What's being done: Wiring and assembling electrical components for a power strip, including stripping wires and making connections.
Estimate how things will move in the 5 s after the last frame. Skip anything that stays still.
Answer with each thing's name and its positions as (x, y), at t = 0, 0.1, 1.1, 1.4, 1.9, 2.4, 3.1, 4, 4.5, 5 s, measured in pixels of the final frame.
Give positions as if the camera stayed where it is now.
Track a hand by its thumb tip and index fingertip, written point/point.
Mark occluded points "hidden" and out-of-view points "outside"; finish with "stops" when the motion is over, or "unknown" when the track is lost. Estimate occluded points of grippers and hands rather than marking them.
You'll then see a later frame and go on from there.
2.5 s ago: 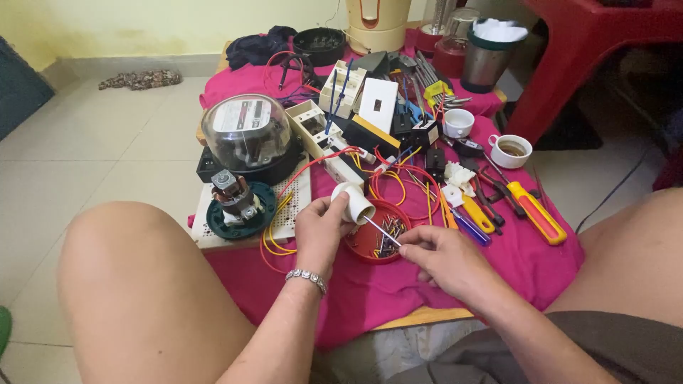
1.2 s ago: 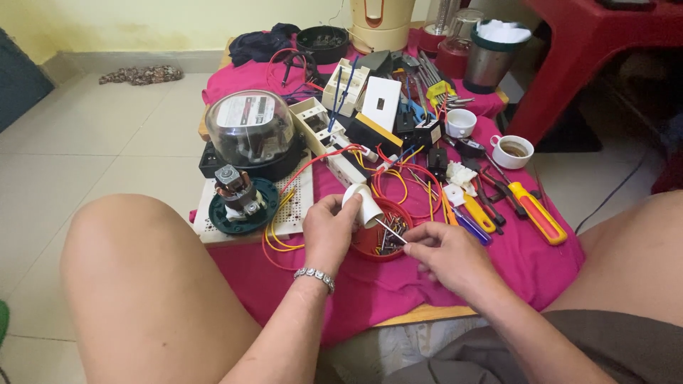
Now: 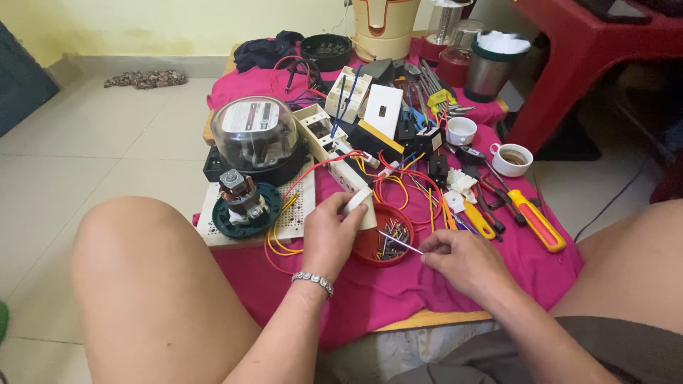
white bulb holder: (361, 209) (358, 205) (365, 202) (379, 208) (433, 190) (420, 199) (441, 182) (492, 197) stops
long thin screwdriver with clear red handle: (417, 252) (417, 251) (430, 273) stops
left hand: (363, 209)/(357, 200) (360, 207)/(352, 200) (349, 191)/(352, 199) (354, 182)/(366, 196) (341, 217)/(345, 196) (350, 215)/(348, 204) (360, 206)/(361, 216) (347, 199)/(346, 201) (348, 199)/(347, 202) (346, 193)/(353, 191)
right hand: (430, 264)/(422, 255) (430, 264)/(422, 255) (378, 220)/(390, 179) (382, 224)/(389, 194) (433, 208)/(452, 185) (421, 227)/(442, 206) (430, 189)/(456, 183) (406, 229)/(400, 220) (372, 256)/(371, 252) (388, 233)/(386, 224)

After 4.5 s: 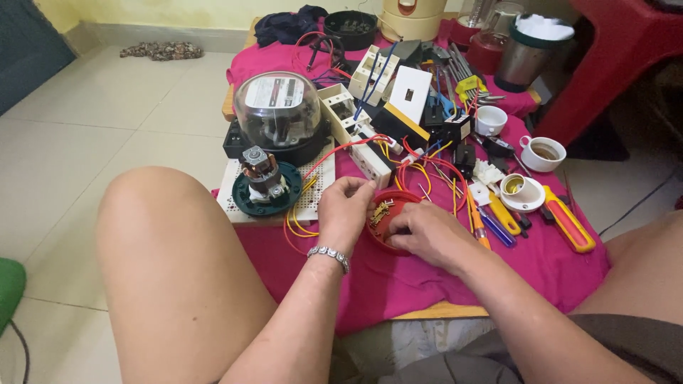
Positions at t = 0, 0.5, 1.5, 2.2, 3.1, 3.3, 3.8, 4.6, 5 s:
small brass terminal pin: (375, 182) (379, 181) (416, 203) (420, 205) (422, 206) (422, 207) (417, 208) (417, 208) (415, 202)
left hand: (372, 186)/(370, 188) (371, 179)/(378, 178) (412, 200)/(415, 203) (413, 202)/(416, 203) (417, 206)/(418, 203) (418, 207)/(418, 204) (418, 209)/(419, 209) (417, 206)/(417, 208) (411, 200)/(408, 202)
right hand: (393, 244)/(392, 241) (412, 223)/(410, 214) (425, 209)/(422, 204) (427, 211)/(425, 211) (428, 211)/(424, 211) (426, 211)/(423, 211) (423, 214)/(422, 209) (425, 216)/(421, 206) (434, 204)/(432, 197)

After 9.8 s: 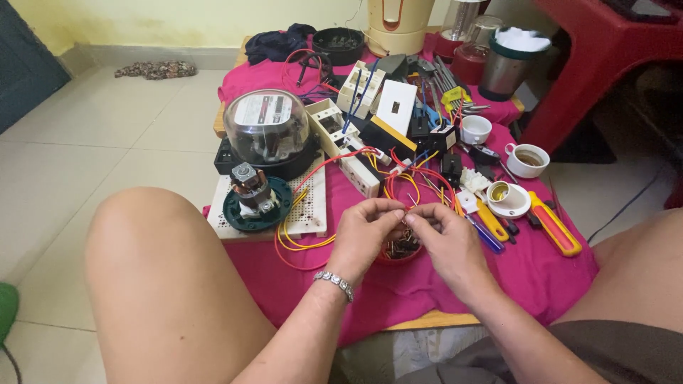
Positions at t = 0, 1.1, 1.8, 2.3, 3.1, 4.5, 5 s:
right hand: (412, 220)/(412, 216) (412, 218)/(409, 218) (416, 211)/(410, 230) stops

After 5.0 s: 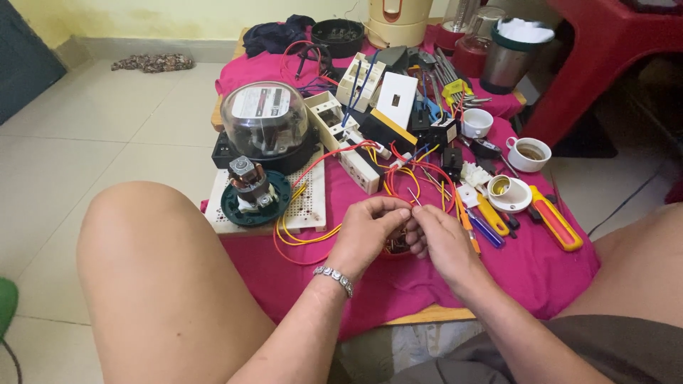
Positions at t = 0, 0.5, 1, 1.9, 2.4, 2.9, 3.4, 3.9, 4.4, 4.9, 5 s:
left hand: (407, 215)/(407, 207) (405, 215)/(405, 206) (407, 215)/(407, 207) (409, 214)/(407, 205) (409, 214)/(408, 208) (410, 218)/(412, 212) (407, 214)/(407, 207) (405, 214)/(408, 211) (384, 199)/(386, 199) (377, 226)/(375, 222) (380, 230)/(378, 225)

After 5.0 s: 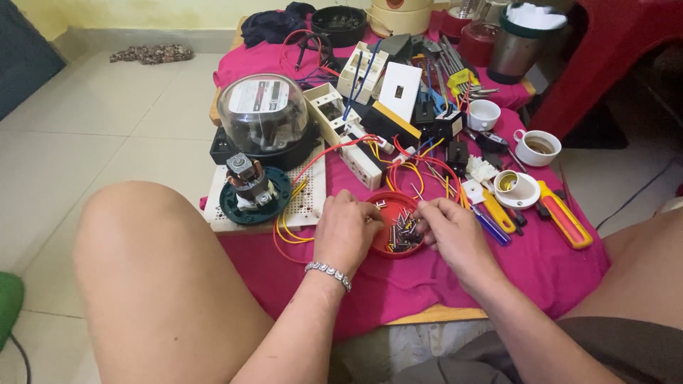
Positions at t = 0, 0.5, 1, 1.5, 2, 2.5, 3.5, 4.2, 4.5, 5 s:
red wire with white connector: (320, 155) (320, 155) (320, 155) (322, 154) (319, 156) (317, 158) (328, 154) (334, 162) (337, 167) (356, 181)
yellow wire with white connector: (289, 239) (289, 239) (289, 239) (286, 238) (288, 243) (285, 255) (277, 259) stops
left hand: (381, 227)/(378, 221) (376, 224)/(380, 224) (372, 225)/(375, 223) (326, 187)/(325, 181) (334, 229)/(343, 214) (329, 229)/(329, 231) (355, 200)/(335, 166) (343, 163)/(342, 162) (349, 168)/(352, 164) (365, 185)/(375, 177)
right hand: (422, 204)/(415, 218) (426, 204)/(418, 217) (431, 206)/(424, 218) (451, 208)/(447, 216) (445, 212)/(443, 219) (444, 214)/(442, 220) (432, 219)/(433, 218) (443, 208)/(438, 207) (443, 207)/(437, 206) (462, 184)/(449, 190)

